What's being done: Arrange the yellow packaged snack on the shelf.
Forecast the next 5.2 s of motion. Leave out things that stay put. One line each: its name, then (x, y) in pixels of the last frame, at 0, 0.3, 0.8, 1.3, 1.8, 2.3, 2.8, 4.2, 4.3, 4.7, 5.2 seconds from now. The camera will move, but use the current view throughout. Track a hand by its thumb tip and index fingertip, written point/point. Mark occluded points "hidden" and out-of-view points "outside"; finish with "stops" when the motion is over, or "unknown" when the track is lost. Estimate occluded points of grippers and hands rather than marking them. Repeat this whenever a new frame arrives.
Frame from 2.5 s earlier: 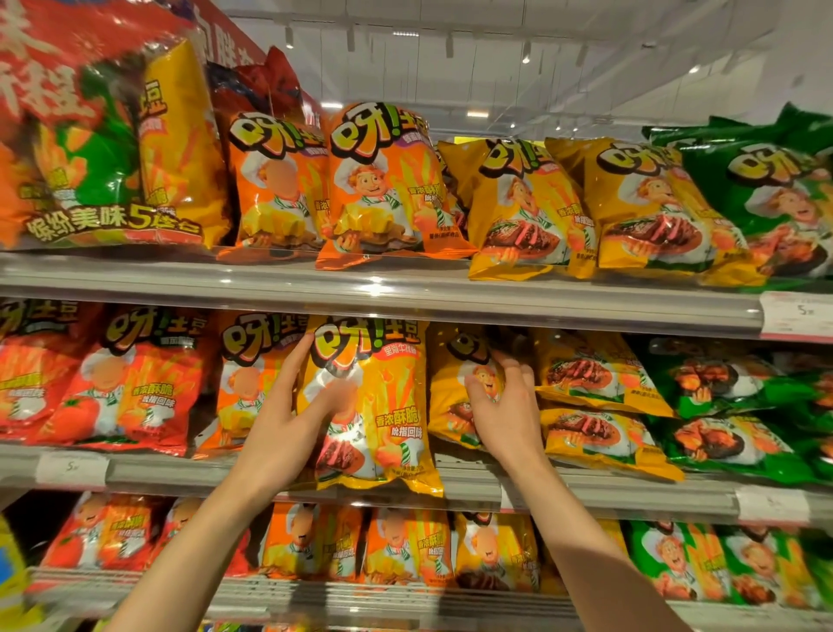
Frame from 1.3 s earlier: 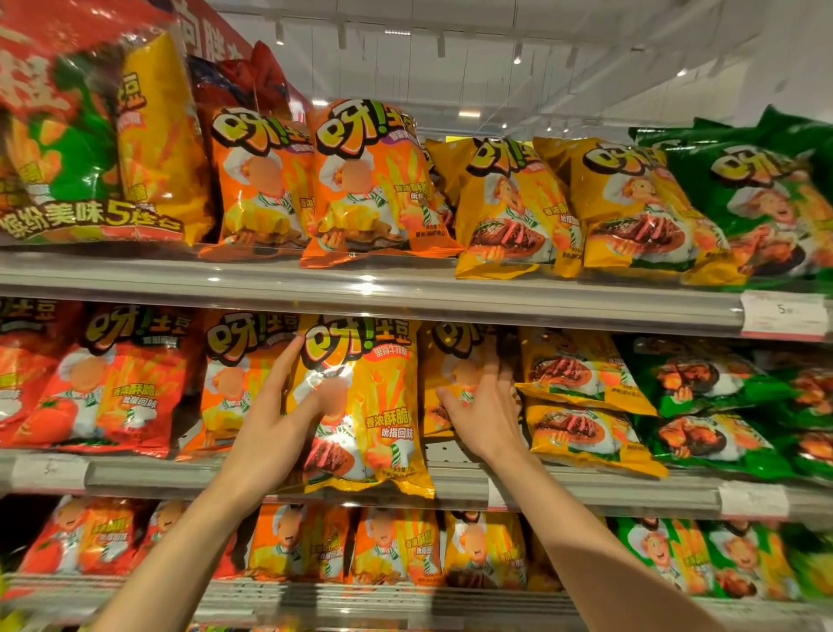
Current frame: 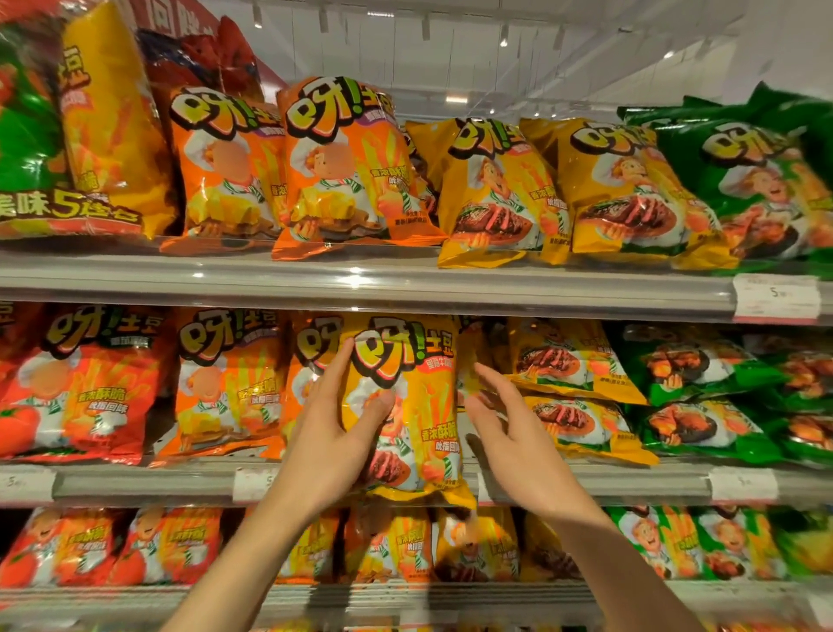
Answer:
yellow snack bag: (406, 407) (447, 381) (441, 381) (453, 383) (456, 375) stops
yellow snack bag: (568, 361) (568, 361) (568, 361) (568, 361) (568, 361) (568, 361) (569, 360) (569, 412) (563, 420) (503, 423) (482, 410)
yellow snack bag: (583, 429) (583, 429) (583, 429) (583, 429) (583, 429) (583, 429) (583, 429) hidden hidden (572, 395) (548, 390)
left hand: (391, 391)/(353, 329) (434, 362)/(402, 318) (355, 392)/(341, 361) (352, 403)/(331, 363) (357, 431)/(349, 401) (504, 443)/(496, 415) (558, 368)/(527, 352) (576, 416)/(505, 348) (563, 403)/(489, 345) (498, 408)/(447, 347) (477, 386)/(411, 329)
right hand: (470, 396)/(474, 358) (427, 441)/(464, 361) (402, 416)/(453, 347) (407, 401)/(456, 359) (465, 452)/(464, 427) (660, 453)/(648, 444) (594, 399)/(608, 352) (614, 384)/(605, 340) (604, 395)/(600, 341) (572, 381)/(570, 360) (533, 389)/(565, 363)

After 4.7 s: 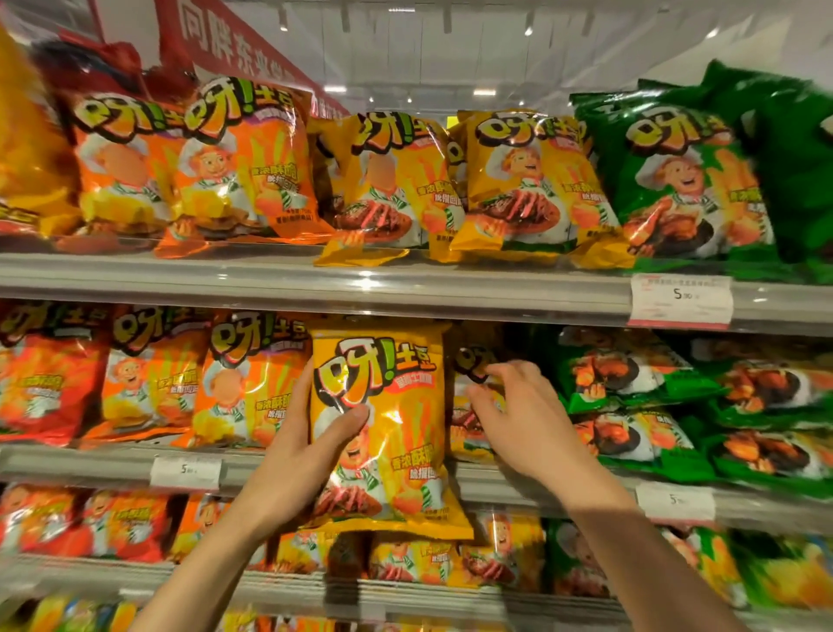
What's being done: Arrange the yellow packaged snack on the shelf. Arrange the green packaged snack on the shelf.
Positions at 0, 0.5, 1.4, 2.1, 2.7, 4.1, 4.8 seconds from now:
yellow snack bag: (381, 424) (366, 409) (359, 409) (360, 410) (430, 408) (487, 379) (487, 379)
yellow snack bag: (472, 397) (472, 391) (479, 374) (475, 367) (504, 356) hidden hidden
left hand: (365, 408)/(329, 345) (347, 385)/(301, 326) (336, 381)/(296, 322) (337, 392)/(296, 328) (421, 391)/(383, 333) (437, 493)/(444, 469) (598, 484)/(591, 465)
right hand: (472, 383)/(485, 361) (453, 390)/(498, 364) (467, 367)/(498, 356) (446, 406)/(488, 366) (470, 412)/(500, 365) (557, 529)/(550, 506) (801, 527)/(774, 507)

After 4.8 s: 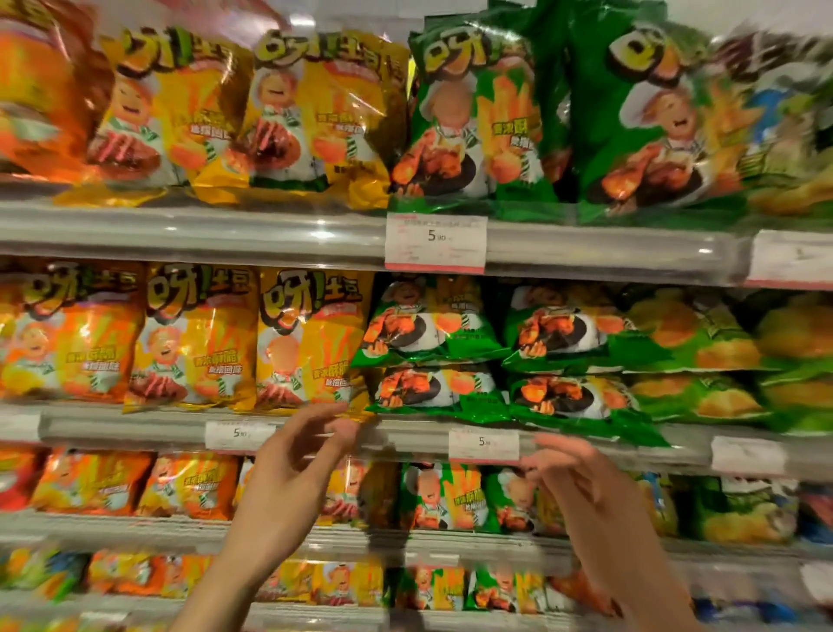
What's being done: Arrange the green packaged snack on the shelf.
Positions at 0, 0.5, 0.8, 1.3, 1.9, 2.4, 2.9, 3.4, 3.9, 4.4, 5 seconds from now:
green snack bag: (429, 326) (429, 326) (420, 324) (413, 332) (427, 387) (313, 388) (300, 374) (290, 374) (300, 374) (303, 373) (390, 359)
green snack bag: (436, 390) (436, 390) (436, 390) (436, 390) (436, 390) (436, 390) (426, 343) (424, 339) (427, 328) (429, 322) (450, 315)
left hand: (353, 427)/(354, 409) (357, 351)/(350, 326) (371, 332)/(374, 316) (371, 304)/(387, 319) (401, 371)/(385, 311) (283, 374)/(243, 301) (258, 368)/(225, 295) (246, 364)/(218, 288) (260, 356)/(226, 289) (259, 359)/(230, 290) (372, 343)/(329, 279)
right hand: (544, 462)/(533, 445) (508, 378)/(505, 358) (440, 373)/(464, 311) (433, 380)/(458, 326) (478, 365)/(482, 338) (332, 385)/(355, 325) (390, 346)/(446, 333) (417, 328)/(459, 317) (410, 332)/(437, 327) (401, 347)/(435, 349) (423, 394)/(438, 343)

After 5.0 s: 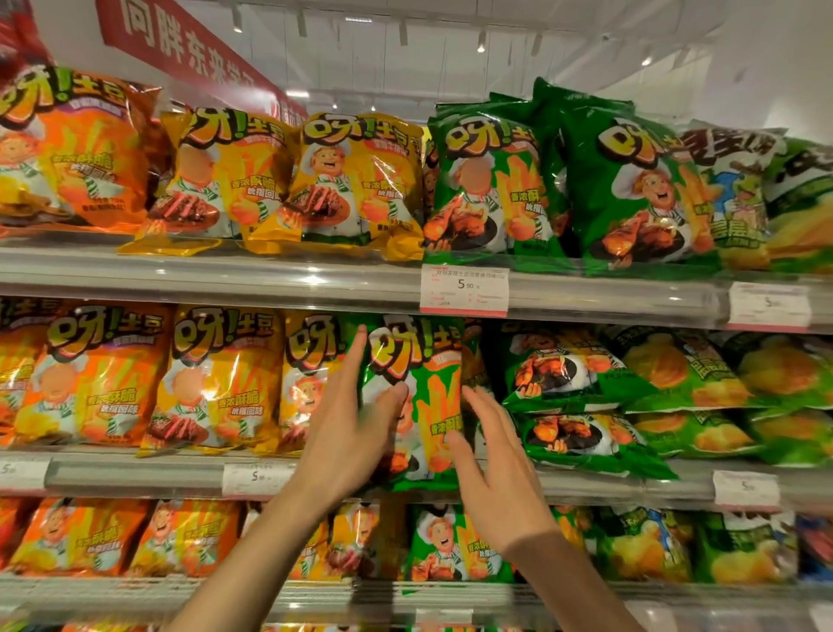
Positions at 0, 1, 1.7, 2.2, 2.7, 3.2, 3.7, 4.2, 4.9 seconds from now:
green snack bag: (414, 397) (447, 382) (448, 374) stops
green snack bag: (570, 371) (570, 371) (570, 371) (579, 365) (597, 380) (587, 396) (589, 420) (475, 426) (467, 425)
green snack bag: (586, 440) (586, 440) (586, 440) (586, 440) (586, 440) (582, 429) (578, 417) (574, 406) (575, 397)
left hand: (405, 381)/(362, 322) (429, 410)/(408, 354) (494, 427)/(485, 405) (545, 360)/(517, 350) (567, 393)/(558, 368) (568, 350)/(517, 330) (567, 381)/(534, 320) (475, 404)/(416, 336) (461, 391)/(408, 327)
right hand: (452, 429)/(462, 381) (462, 472)/(458, 424) (672, 468)/(655, 456) (638, 352)/(628, 329) (620, 353)/(614, 329) (625, 382)/(624, 342) (637, 377)/(632, 342) (556, 375)/(577, 357) (578, 373)/(600, 348)

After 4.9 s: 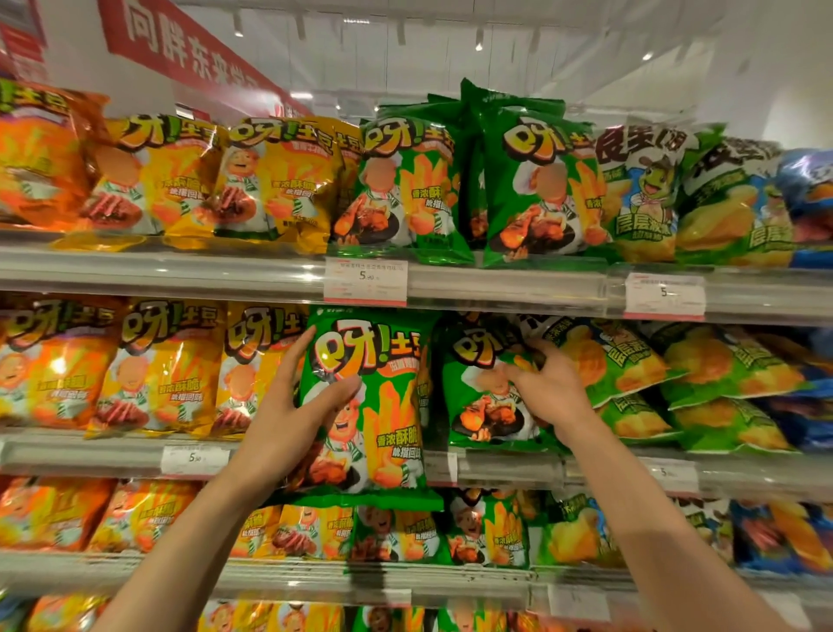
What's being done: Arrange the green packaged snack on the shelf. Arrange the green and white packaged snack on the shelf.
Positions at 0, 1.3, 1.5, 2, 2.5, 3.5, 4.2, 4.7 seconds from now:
green snack bag: (367, 407) (376, 404) (408, 409) (484, 370) stops
green snack bag: (492, 384) (477, 361) (491, 353) hidden hidden hidden hidden hidden
left hand: (354, 374)/(315, 316) (369, 383)/(330, 321) (399, 390)/(357, 329) (485, 342)/(433, 306) (473, 366)/(452, 315) (383, 404)/(374, 363) (406, 472)/(409, 453) (597, 471)/(587, 456)
right hand: (499, 361)/(528, 338) (463, 380)/(497, 335) (481, 380)/(487, 346) (495, 396)/(521, 343) (493, 409)/(516, 352) (451, 412)/(499, 354) (538, 493)/(533, 467) (731, 503)/(717, 486)

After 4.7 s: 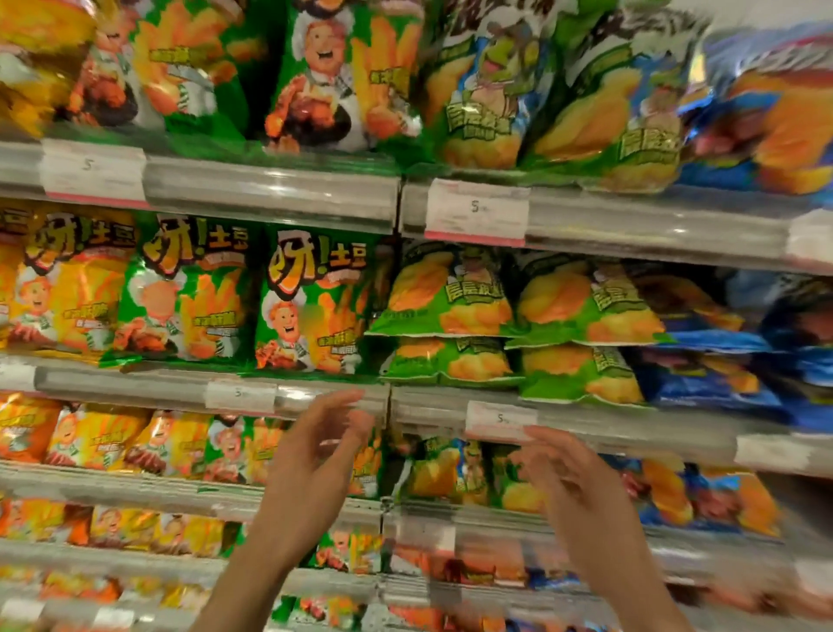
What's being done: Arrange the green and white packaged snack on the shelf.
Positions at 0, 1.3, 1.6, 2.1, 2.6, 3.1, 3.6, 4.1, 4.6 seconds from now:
green and white snack bag: (445, 293) (443, 303) (452, 321) (384, 339) (317, 326) (303, 324) (308, 324) (313, 322) (314, 327)
green and white snack bag: (449, 361) (449, 361) (449, 361) (449, 361) (447, 316) (438, 311) (445, 294) stops
left hand: (371, 411)/(367, 396) (415, 270)/(397, 260) (454, 288)/(413, 249) (362, 314)/(327, 246) (294, 303)/(248, 236) (271, 299)/(233, 232) (275, 295)/(233, 229) (278, 297)/(242, 233) (280, 302)/(244, 237)
right hand: (531, 455)/(521, 436) (450, 336)/(473, 271) (469, 348)/(502, 290) (408, 346)/(441, 295) (415, 316)/(468, 290) (413, 320)/(466, 279) (423, 298)/(475, 259) (429, 323)/(479, 260) (429, 320)/(472, 273)

